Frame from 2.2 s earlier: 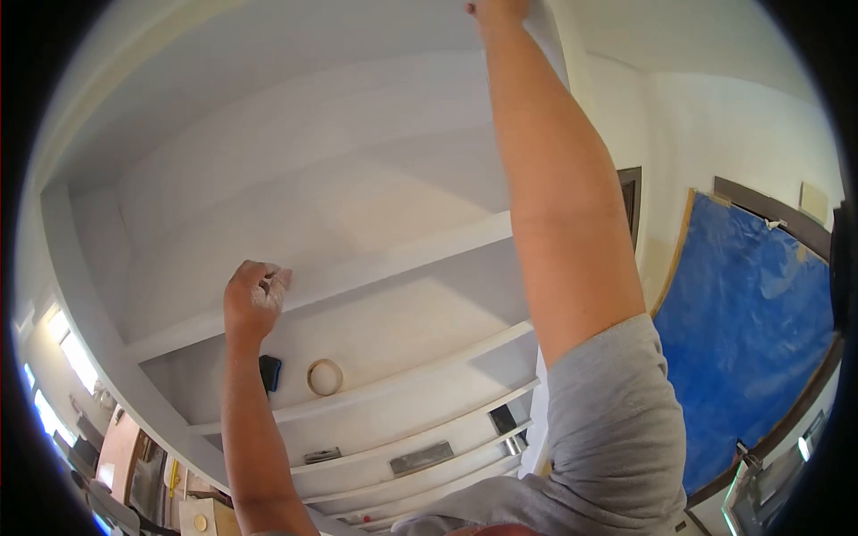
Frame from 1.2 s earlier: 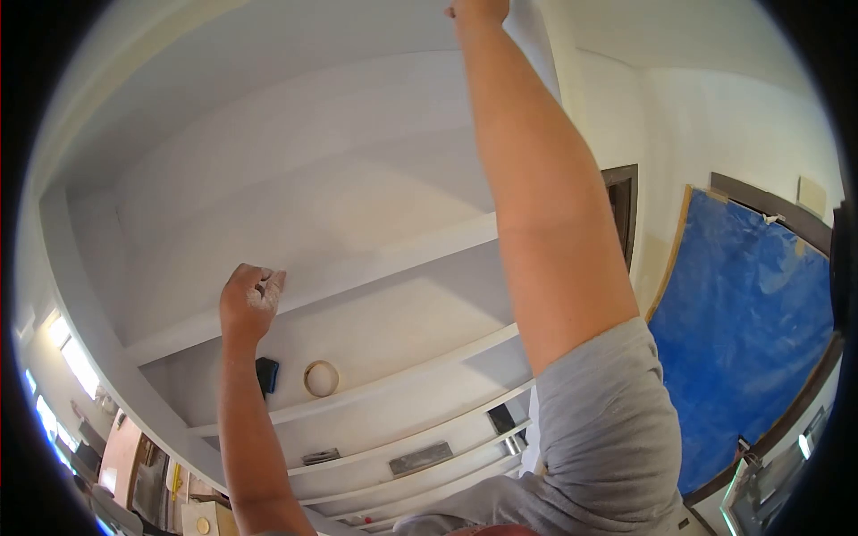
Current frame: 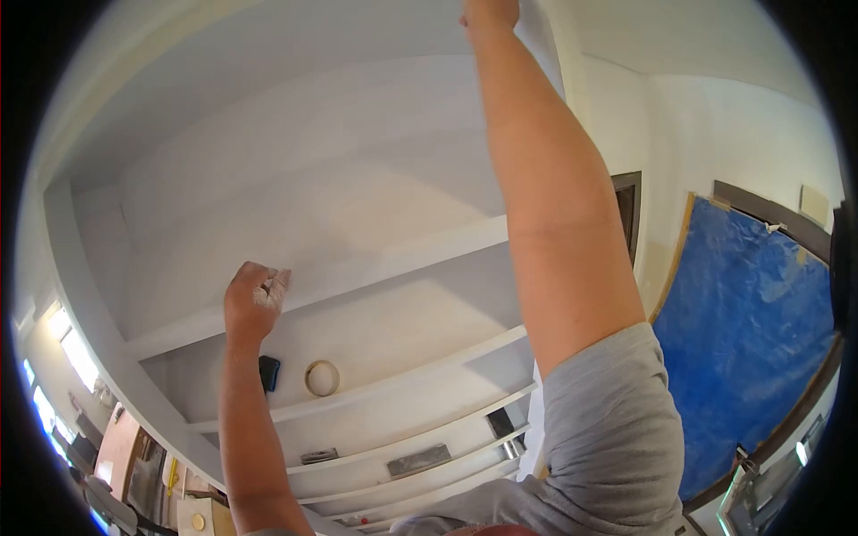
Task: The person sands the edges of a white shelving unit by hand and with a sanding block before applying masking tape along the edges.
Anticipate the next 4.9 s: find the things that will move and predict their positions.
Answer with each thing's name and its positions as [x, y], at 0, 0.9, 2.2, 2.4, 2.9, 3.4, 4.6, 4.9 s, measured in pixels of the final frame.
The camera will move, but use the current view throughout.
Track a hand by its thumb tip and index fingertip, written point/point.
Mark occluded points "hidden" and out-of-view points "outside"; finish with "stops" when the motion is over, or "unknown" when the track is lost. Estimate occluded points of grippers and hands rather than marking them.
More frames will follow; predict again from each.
right hand: [472, 12]/[479, 8] [497, 9]/[497, 11] [451, 5]/[459, 4] [471, 6]/[476, 6] [457, 4]/[463, 0] [452, 7]/[459, 3] stops

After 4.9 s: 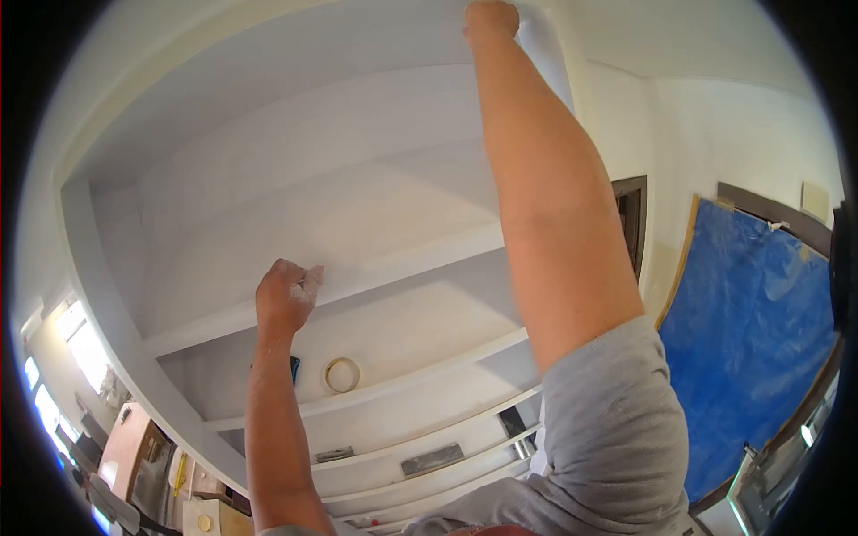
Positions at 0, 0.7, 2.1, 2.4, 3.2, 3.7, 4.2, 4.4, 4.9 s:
right hand: [464, 16]/[469, 16] outside [450, 8]/[454, 9] [477, 25]/[485, 22] [494, 28]/[500, 26] [496, 25]/[501, 20] [486, 28]/[490, 28] [480, 26]/[484, 24] [460, 22]/[471, 15]

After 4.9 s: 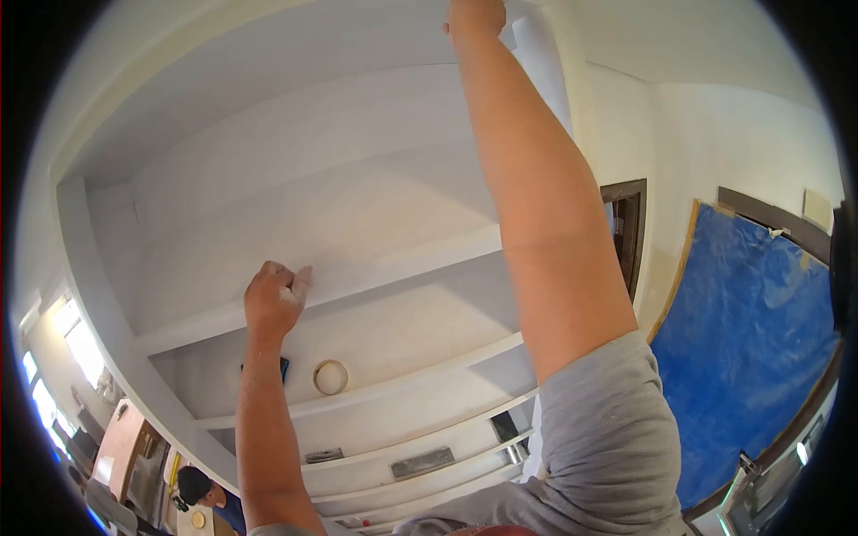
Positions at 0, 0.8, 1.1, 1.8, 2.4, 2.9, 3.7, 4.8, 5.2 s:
right hand: [454, 21]/[465, 14] [466, 11]/[468, 16] [472, 11]/[475, 13] [481, 24]/[486, 24] [495, 32]/[502, 26] [500, 7]/[500, 5] [484, 24]/[489, 23] [468, 27]/[484, 24] [510, 6]/[511, 2]

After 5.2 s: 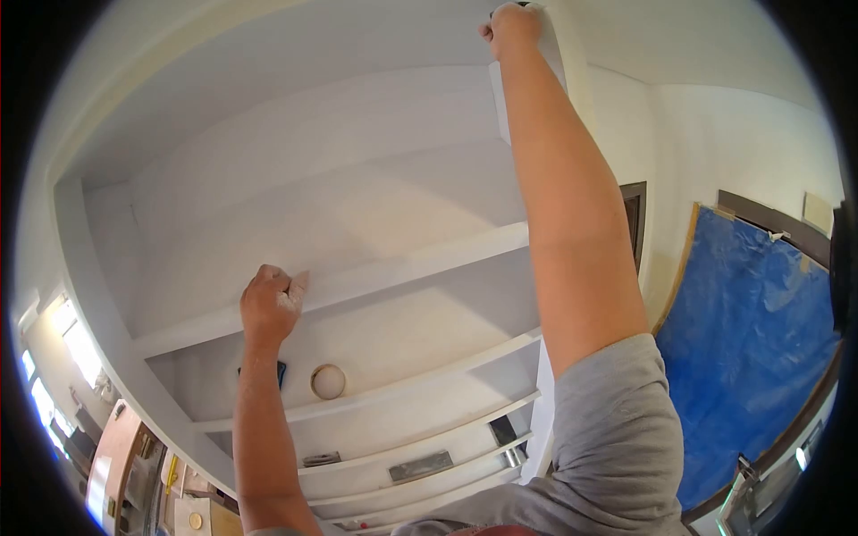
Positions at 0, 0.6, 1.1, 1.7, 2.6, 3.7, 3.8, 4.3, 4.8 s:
black sanding block: [515, 7] [521, 9] [458, 8] [526, 8] [496, 9] [501, 4] [498, 4] [505, 5] [526, 9]
right hand: [513, 6]/[513, 2] [511, 19]/[523, 10] [459, 8]/[451, 8] [501, 11]/[501, 11] [465, 8]/[472, 7] [468, 25]/[472, 21] [460, 14]/[464, 11] [466, 8]/[484, 3] [507, 8]/[501, 8]

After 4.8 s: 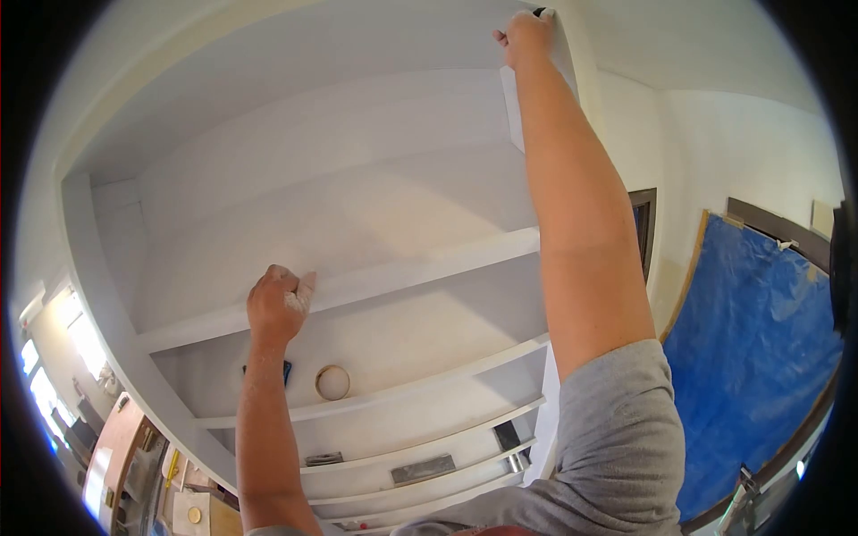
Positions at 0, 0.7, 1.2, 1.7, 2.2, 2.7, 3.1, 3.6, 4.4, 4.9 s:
black sanding block: [538, 12] [525, 19] [540, 11] [527, 21] [541, 13] [542, 13] [541, 18] [544, 19] [534, 20] [503, 11]
right hand: [518, 12]/[512, 11] [511, 26]/[517, 20] [523, 17]/[545, 12] [508, 29]/[515, 21] [536, 17]/[533, 15] [522, 19]/[545, 17] [514, 25]/[525, 17] [508, 27]/[509, 23] [520, 24]/[529, 21] [491, 6]/[494, 1]

